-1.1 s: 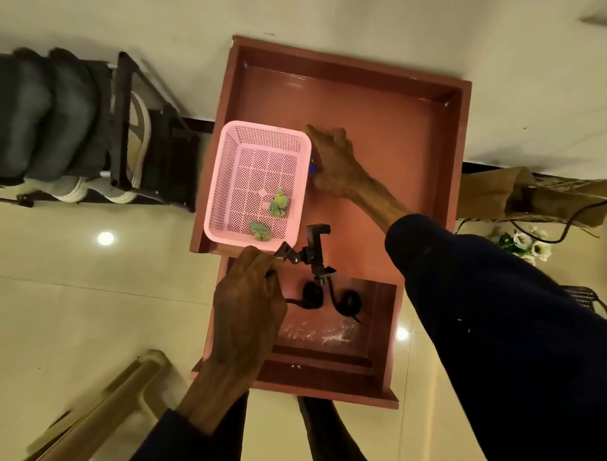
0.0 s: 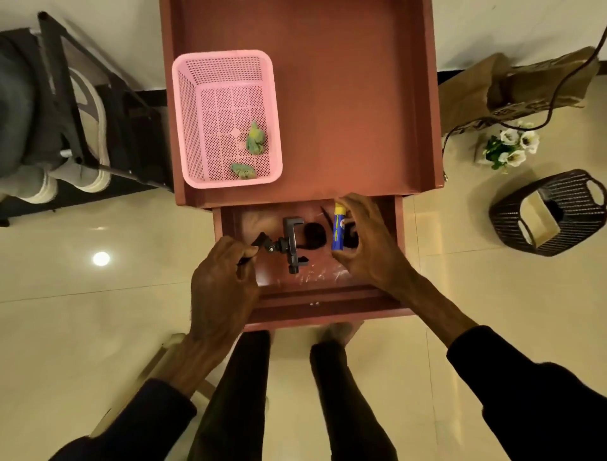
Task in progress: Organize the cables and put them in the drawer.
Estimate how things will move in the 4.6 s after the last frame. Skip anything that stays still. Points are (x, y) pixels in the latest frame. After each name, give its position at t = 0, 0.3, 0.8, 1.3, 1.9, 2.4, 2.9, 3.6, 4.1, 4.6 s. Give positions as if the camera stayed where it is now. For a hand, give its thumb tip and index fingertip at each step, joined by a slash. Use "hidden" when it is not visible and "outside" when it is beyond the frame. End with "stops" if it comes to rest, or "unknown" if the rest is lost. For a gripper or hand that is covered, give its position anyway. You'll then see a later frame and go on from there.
black phone holder clamp: (286, 244) (266, 265) (250, 255) (256, 247) (264, 244) (272, 251) (277, 251) (268, 250) (268, 250) hidden
blue and yellow glue stick: (339, 227) (307, 258) (294, 250) (283, 243) (292, 237) (288, 244) (291, 248) (283, 251) (283, 251) hidden
reddish-brown drawer: (311, 264) (311, 264) (311, 264) (311, 264) (311, 264) (311, 264) (311, 264) (311, 264) (310, 255) (309, 212)
left hand: (255, 259)/(252, 253) (247, 275)/(250, 264) (245, 264)/(248, 250) (246, 274)/(252, 242) (255, 270)/(258, 243) (266, 270)/(265, 250) (256, 274)/(257, 253) (310, 321)/(290, 274) (295, 281)/(297, 244) (291, 215)/(304, 182)
right hand: (329, 254)/(341, 202) (302, 281)/(306, 228) (279, 269)/(282, 218) (312, 269)/(305, 247) (315, 244)/(323, 232) (304, 249)/(309, 242) (304, 264)/(295, 228) (334, 272)/(328, 240) (333, 251)/(350, 213) (339, 205)/(361, 166)

